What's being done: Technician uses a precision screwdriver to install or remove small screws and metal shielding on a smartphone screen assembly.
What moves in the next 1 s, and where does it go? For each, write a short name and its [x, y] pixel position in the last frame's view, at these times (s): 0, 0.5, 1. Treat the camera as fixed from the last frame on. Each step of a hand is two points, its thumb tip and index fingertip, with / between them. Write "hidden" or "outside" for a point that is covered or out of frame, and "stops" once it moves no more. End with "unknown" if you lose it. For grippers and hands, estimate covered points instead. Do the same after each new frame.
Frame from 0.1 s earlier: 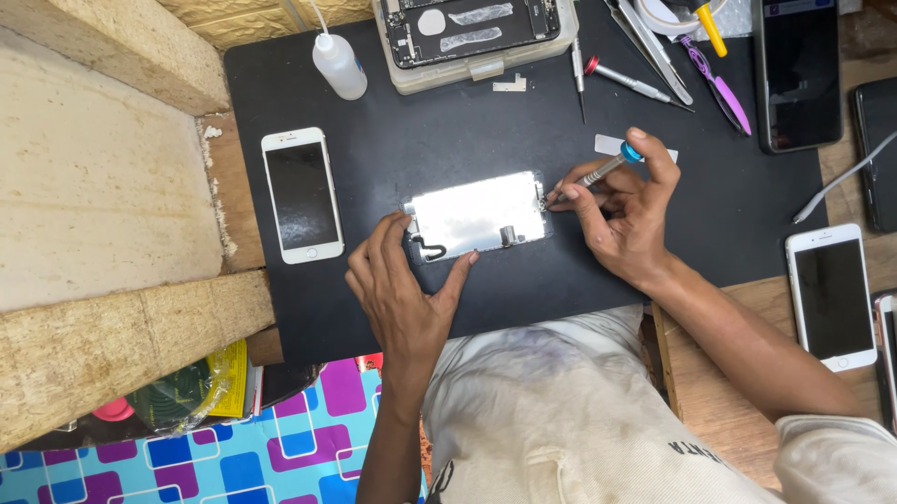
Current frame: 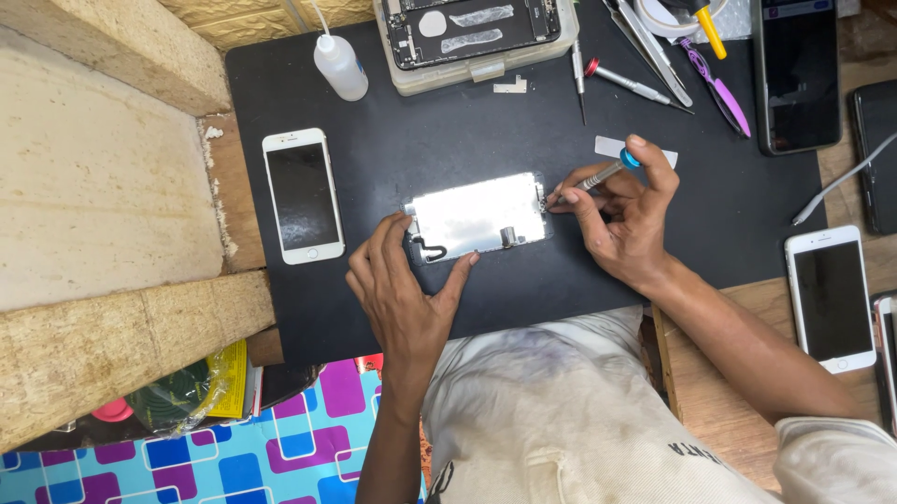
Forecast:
precision screwdriver with blue cap: [594, 179] [579, 197] [556, 210]
right hand: [571, 190]/[636, 135] [555, 205]/[609, 160] [557, 213]/[562, 193]

